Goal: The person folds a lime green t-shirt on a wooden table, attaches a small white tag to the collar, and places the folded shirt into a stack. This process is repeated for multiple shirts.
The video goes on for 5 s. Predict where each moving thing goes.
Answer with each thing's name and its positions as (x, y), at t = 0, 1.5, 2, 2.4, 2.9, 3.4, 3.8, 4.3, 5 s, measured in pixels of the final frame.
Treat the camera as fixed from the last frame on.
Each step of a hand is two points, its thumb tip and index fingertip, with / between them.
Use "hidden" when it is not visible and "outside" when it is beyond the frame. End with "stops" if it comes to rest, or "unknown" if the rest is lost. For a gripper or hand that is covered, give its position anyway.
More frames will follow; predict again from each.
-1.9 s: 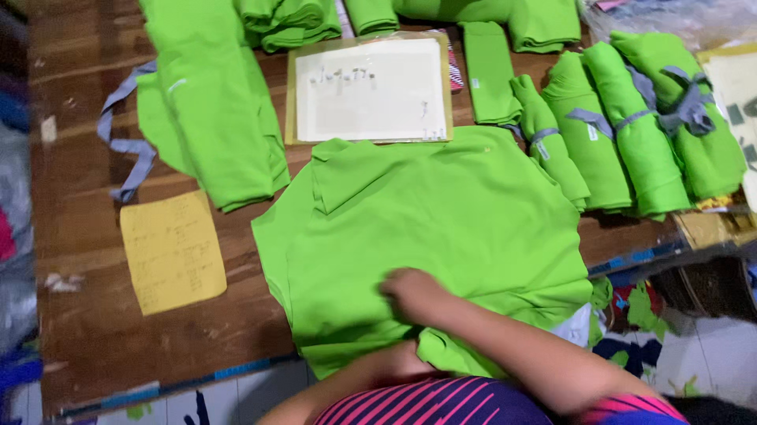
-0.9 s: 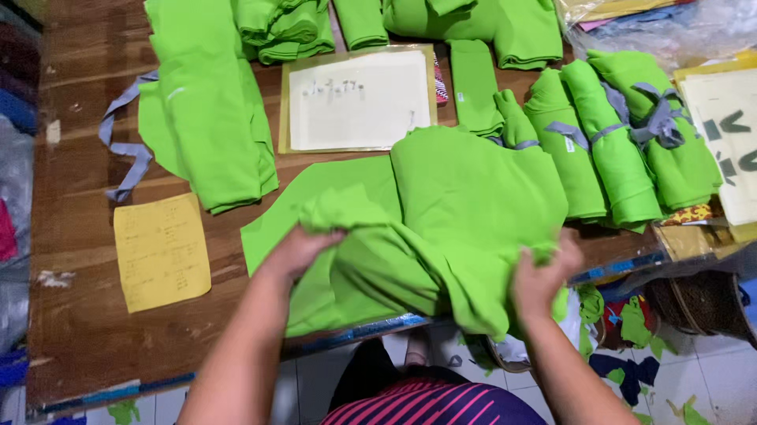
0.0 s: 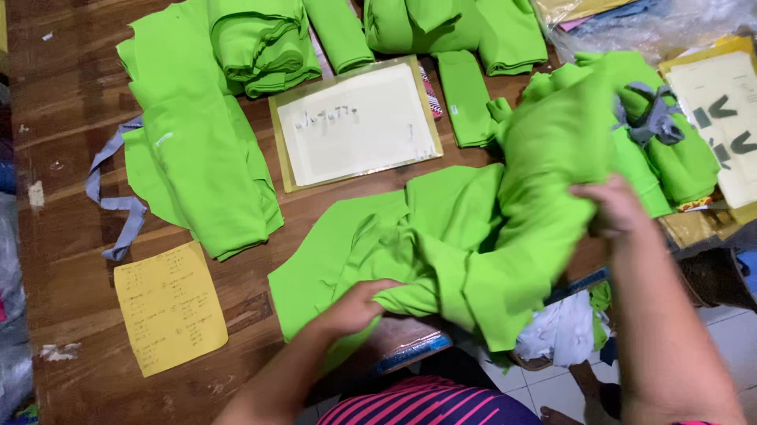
lime green shirt panel: (396, 260) (378, 255) (475, 193) (443, 165) (421, 242) (419, 243) (429, 247) (429, 252) (433, 252)
stack of lime green shirt panels: (556, 165) (575, 196) stops
left hand: (378, 314)/(404, 290) (337, 323)/(304, 289) (206, 362)/(223, 326) (230, 294)/(238, 261) (380, 363)/(353, 340) (324, 314)/(300, 310) (321, 364)/(285, 352) (314, 285)/(299, 281) (319, 297)/(293, 284)
right hand: (570, 201)/(565, 174) (461, 273)/(455, 252) (619, 109)/(591, 75) (674, 16)/(636, 24) (562, 242)/(565, 237) (545, 227)/(555, 233) (582, 248)/(581, 232) (559, 209)/(557, 201) (560, 254)/(588, 235)

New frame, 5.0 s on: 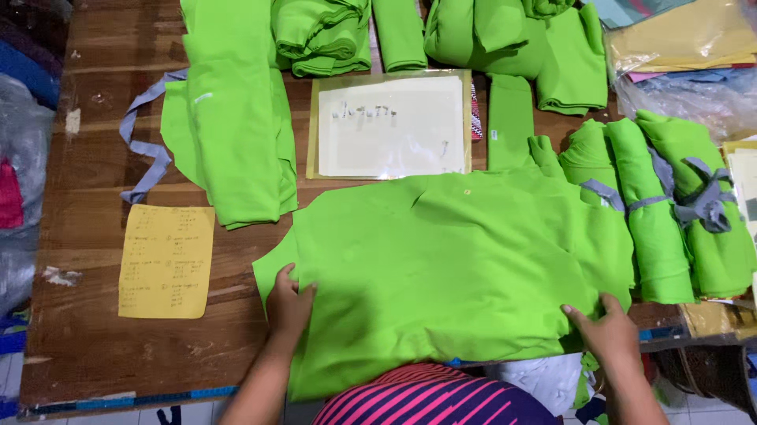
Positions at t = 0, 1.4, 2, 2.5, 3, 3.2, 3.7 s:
lime green shirt panel: (438, 277) (404, 283) (431, 280) (362, 278) (352, 285) (354, 283) (331, 277)
left hand: (314, 291)/(293, 271) (310, 269)/(315, 270) (344, 273)/(335, 244) (265, 279)/(304, 277) (284, 310)/(269, 291) (331, 356)/(313, 313) (298, 315)/(304, 302)
right hand: (567, 314)/(602, 302) (466, 211)/(464, 208) (568, 321)/(598, 331) (347, 370)/(330, 346) (385, 350)/(383, 318) (398, 335)/(421, 297) (307, 368)/(300, 317)

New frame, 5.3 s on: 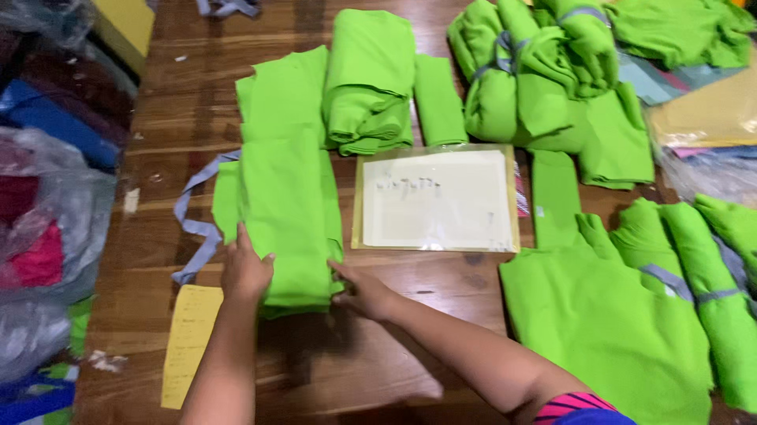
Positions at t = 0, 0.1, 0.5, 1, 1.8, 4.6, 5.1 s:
stack of lime green shirt panels: (609, 336) (609, 336) (602, 347) (602, 329) (501, 349) (464, 339) (468, 336)
left hand: (276, 256)/(248, 229) (323, 269)/(293, 239) (343, 295)/(308, 259) outside/(431, 408) (376, 419)/(357, 411) (325, 421)/(317, 410) outside
right hand: (334, 304)/(328, 268) (369, 329)/(359, 299) (579, 387)/(599, 363) (644, 417)/(631, 415) outside unknown

